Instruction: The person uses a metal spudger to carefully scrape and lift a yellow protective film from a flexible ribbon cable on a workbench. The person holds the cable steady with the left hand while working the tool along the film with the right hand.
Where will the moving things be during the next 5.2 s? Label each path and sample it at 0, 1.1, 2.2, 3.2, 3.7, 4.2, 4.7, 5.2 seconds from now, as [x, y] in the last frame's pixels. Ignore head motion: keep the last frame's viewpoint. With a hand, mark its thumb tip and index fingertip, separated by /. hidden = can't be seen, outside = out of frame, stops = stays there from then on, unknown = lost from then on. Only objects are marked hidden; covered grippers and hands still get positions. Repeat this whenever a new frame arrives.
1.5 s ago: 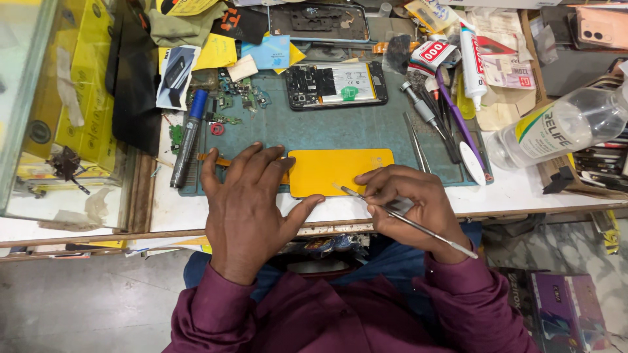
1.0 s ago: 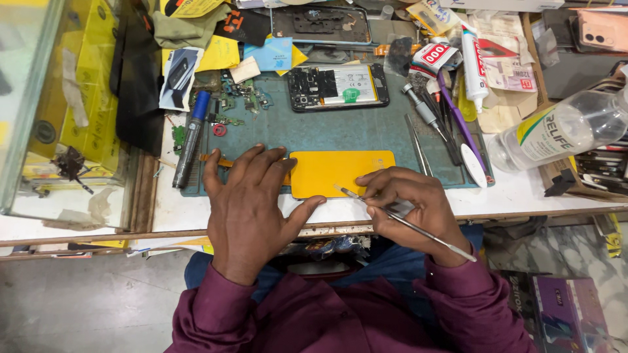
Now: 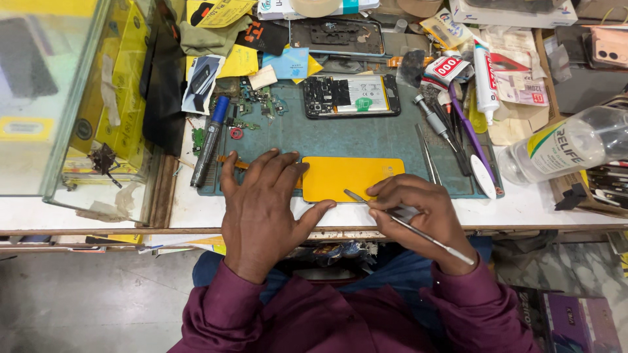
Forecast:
metal spudger: [409, 227] [413, 227] [416, 229] [417, 224] [442, 235] [409, 229] [413, 236] [419, 227]

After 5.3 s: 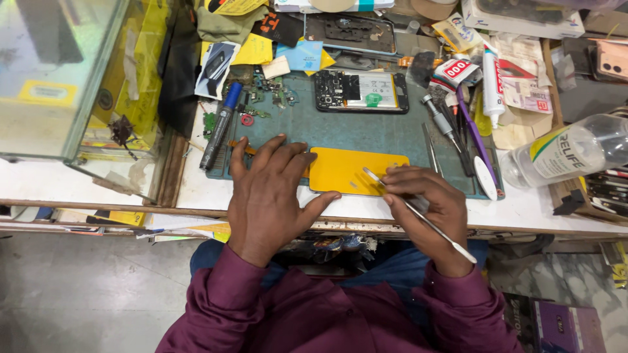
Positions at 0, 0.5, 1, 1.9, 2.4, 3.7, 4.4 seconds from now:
metal spudger: [420, 215] [417, 197] [406, 199] [407, 197] [421, 207] [419, 201] [408, 200]
left hand: [337, 194]/[309, 156] [336, 195]/[309, 155] [334, 192]/[309, 140] [330, 196]/[309, 164] [338, 208]/[319, 170] [339, 205]/[318, 169] [341, 203]/[319, 168]
right hand: [385, 198]/[389, 189] [381, 195]/[383, 172] [369, 205]/[377, 178] [363, 209]/[382, 178] [387, 186]/[388, 171] [386, 197]/[385, 191] [381, 197]/[383, 191]

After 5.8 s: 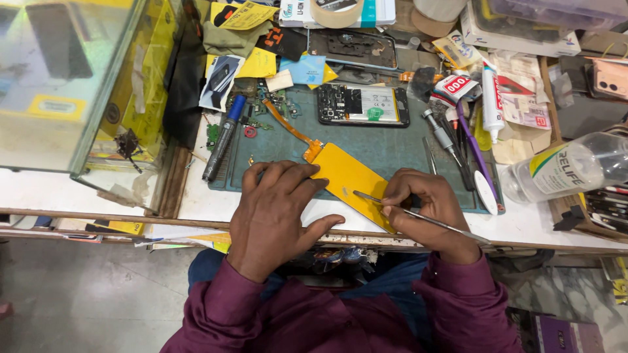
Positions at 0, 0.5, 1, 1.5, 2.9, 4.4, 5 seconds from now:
metal spudger: [421, 217] [416, 216] [414, 213] [422, 215] [413, 216] [413, 213] [408, 212]

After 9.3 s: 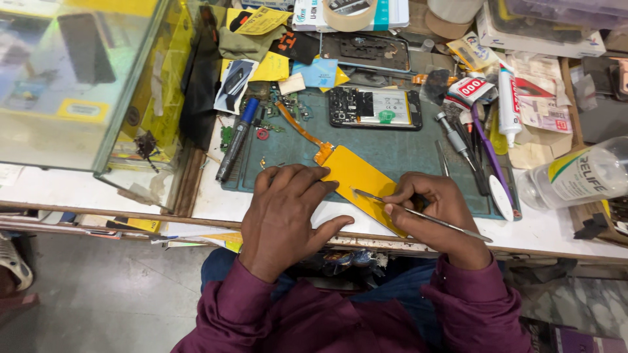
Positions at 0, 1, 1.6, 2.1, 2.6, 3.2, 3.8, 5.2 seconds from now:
metal spudger: [422, 215] [421, 216] [425, 214] [424, 212] [428, 215] [437, 218] stops
right hand: [390, 209]/[393, 211] [390, 211]/[394, 211] [392, 207]/[398, 207] [392, 209]/[395, 208] [399, 212]/[402, 211] [399, 214]/[407, 211] [400, 214]/[408, 212] [403, 215]/[412, 214]

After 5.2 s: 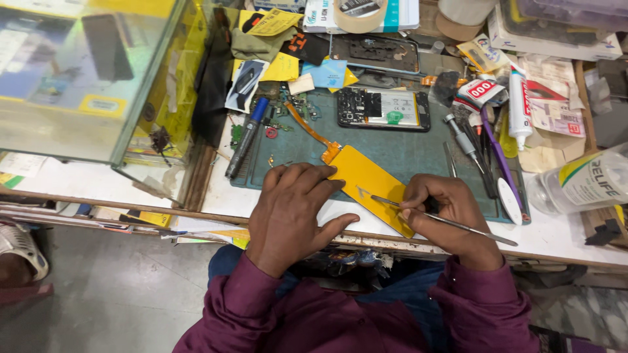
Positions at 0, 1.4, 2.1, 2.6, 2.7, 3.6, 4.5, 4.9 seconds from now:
yellow film-covered phone screen with ribbon cable: [372, 189] [373, 189] [372, 188] [372, 190] [372, 191] [369, 192] [360, 183] [360, 182]
metal spudger: [444, 220] [435, 219] [432, 218] [451, 219] [443, 218] [425, 216] [434, 221] [432, 221]
left hand: [355, 218]/[337, 184] [356, 217]/[338, 185] [355, 218]/[337, 183] [353, 217]/[336, 184] [352, 217]/[335, 184] [349, 221]/[332, 187] [346, 221]/[328, 193] [347, 221]/[329, 192]
right hand: [407, 216]/[417, 215] [403, 214]/[410, 214] [398, 214]/[405, 212] [413, 199]/[420, 194] [410, 200]/[413, 192] [399, 209]/[398, 202] stops

